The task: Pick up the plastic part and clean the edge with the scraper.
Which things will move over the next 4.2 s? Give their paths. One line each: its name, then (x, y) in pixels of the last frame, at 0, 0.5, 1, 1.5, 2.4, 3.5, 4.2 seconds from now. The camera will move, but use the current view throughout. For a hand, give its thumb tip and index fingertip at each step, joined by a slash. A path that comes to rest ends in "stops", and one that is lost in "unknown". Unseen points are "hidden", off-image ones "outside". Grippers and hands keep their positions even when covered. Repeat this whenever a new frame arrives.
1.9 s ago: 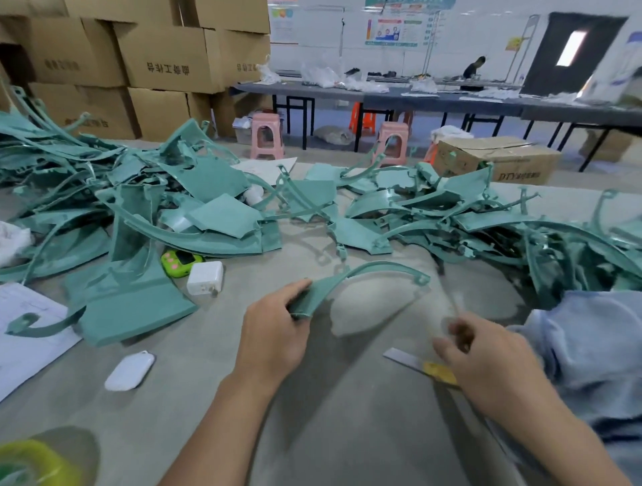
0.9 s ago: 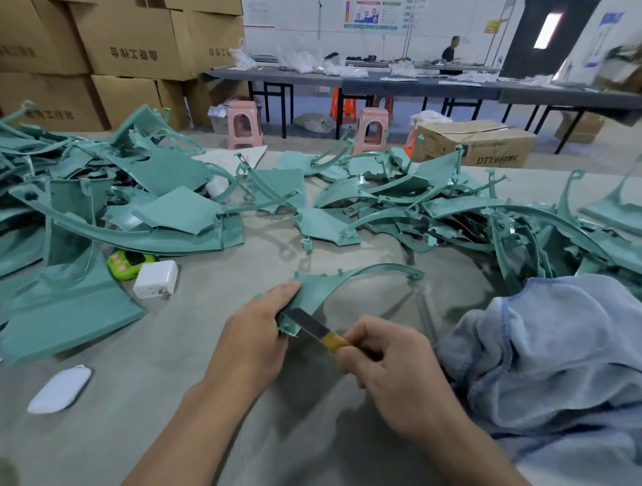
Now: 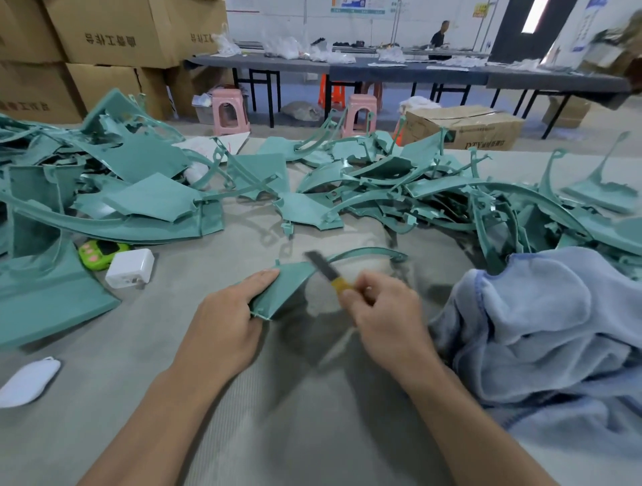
green plastic part with a long curved arm: (287, 284) (280, 286) (278, 284) (259, 272) (275, 323) stops
scraper with yellow handle: (336, 281) (408, 274) (394, 266) (404, 251) (387, 276) (345, 299) (337, 314)
left hand: (251, 317)/(276, 270) (243, 312)/(273, 270) (245, 311)/(272, 268) (246, 280)/(237, 260) (262, 321)/(265, 311) stops
right hand: (347, 286)/(355, 302) (410, 280)/(412, 299) (394, 277)/(399, 296) (402, 266)/(407, 292) (390, 287)/(395, 303) (354, 308)/(366, 323) (345, 318)/(358, 329)

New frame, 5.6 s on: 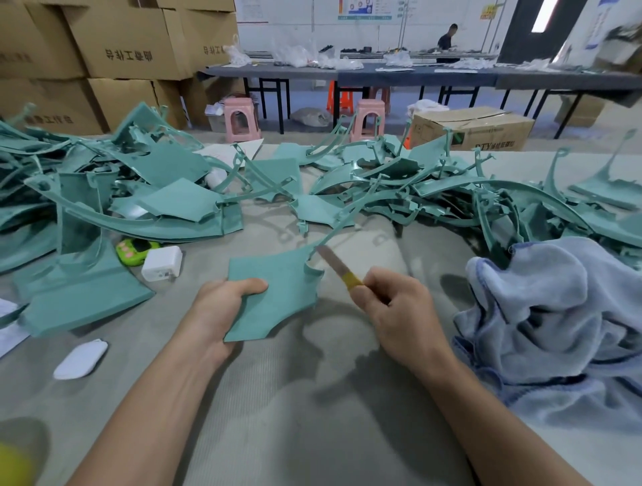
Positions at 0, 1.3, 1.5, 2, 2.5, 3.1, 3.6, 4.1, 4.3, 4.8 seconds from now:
green plastic part with a long curved arm: (280, 288) (277, 281) (286, 279) (287, 288) (313, 273) (297, 276) (295, 278) (291, 276) (286, 273) (280, 267)
scraper with yellow handle: (347, 276) (323, 284) (358, 261) (345, 290) (353, 263) (373, 260) (359, 273) (362, 272) (355, 267) (352, 272)
left hand: (266, 288)/(268, 283) (266, 275)/(274, 280) (268, 272)/(277, 279) (271, 279)/(279, 284) (306, 292)/(303, 273) (269, 275)/(279, 272) (274, 277)/(289, 274) (259, 275)/(267, 273) (262, 277)/(271, 271) (261, 273)/(262, 285)
right hand: (352, 288)/(368, 307) (334, 295)/(345, 314) (359, 272)/(370, 297) (358, 296)/(367, 310) (352, 281)/(349, 287) (375, 274)/(367, 289) (366, 285)/(360, 297) (367, 285)/(360, 296) (353, 285)/(346, 298) (350, 292)/(343, 312)

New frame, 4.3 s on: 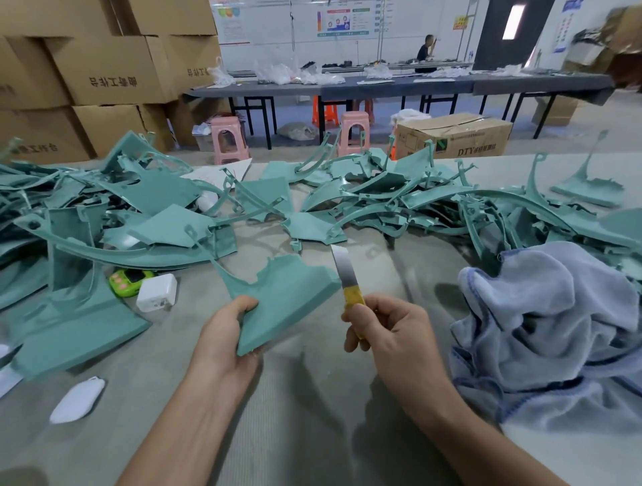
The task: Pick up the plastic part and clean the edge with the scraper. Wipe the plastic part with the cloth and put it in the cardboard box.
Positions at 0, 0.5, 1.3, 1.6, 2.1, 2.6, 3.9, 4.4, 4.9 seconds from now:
green plastic part with a long curved arm: (283, 296) (276, 290) (289, 292) (299, 294) (291, 294) (279, 330) (291, 287) (275, 284) (257, 281)
scraper with yellow handle: (350, 286) (348, 291) (373, 279) (303, 322) (367, 279) (372, 294) (372, 311) stops
blue-grey cloth: (552, 331) (552, 331) (552, 331) (552, 331) (552, 331) (552, 331) (529, 323) (427, 370) (427, 358)
left hand: (259, 301)/(268, 294) (257, 297)/(259, 309) (270, 300)/(254, 321) (278, 300)/(266, 324) (270, 300)/(259, 321) (263, 313)/(286, 300) (290, 317)/(290, 311) unknown
right hand: (350, 304)/(343, 319) (347, 311)/(342, 332) (370, 289)/(368, 315) (312, 324)/(316, 338) (366, 292)/(369, 319) (373, 288)/(373, 310) (528, 243)/(530, 239) (295, 273)/(302, 289) (285, 279)/(286, 269)

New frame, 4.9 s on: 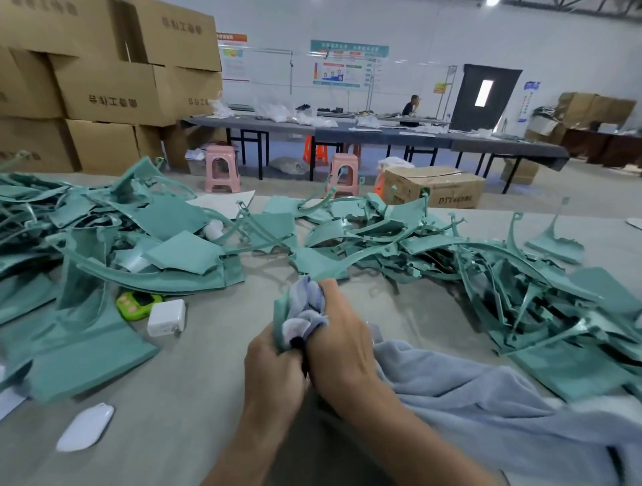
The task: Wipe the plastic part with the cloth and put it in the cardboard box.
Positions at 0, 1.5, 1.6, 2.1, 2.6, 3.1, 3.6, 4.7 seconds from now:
green plastic part with a long curved arm: (281, 313) (338, 336) (350, 354) (363, 318) (335, 356) (350, 327) (351, 385) outside
blue-grey cloth: (441, 393) (419, 315) (452, 372) (455, 382) (487, 389) (467, 396) (499, 378) (488, 381)
left hand: (301, 352)/(306, 345) (324, 393)/(351, 338) (341, 400)/(360, 348) (293, 339)/(303, 332) (312, 338)/(322, 339) (296, 337)/(299, 360) (323, 350)/(344, 350) (613, 434)/(622, 469)
right hand: (306, 312)/(306, 303) (405, 243)/(416, 249) (367, 285)/(373, 275) (327, 390)/(298, 349) (368, 312)/(363, 301) (307, 414)/(304, 404) (390, 284)/(399, 292) outside

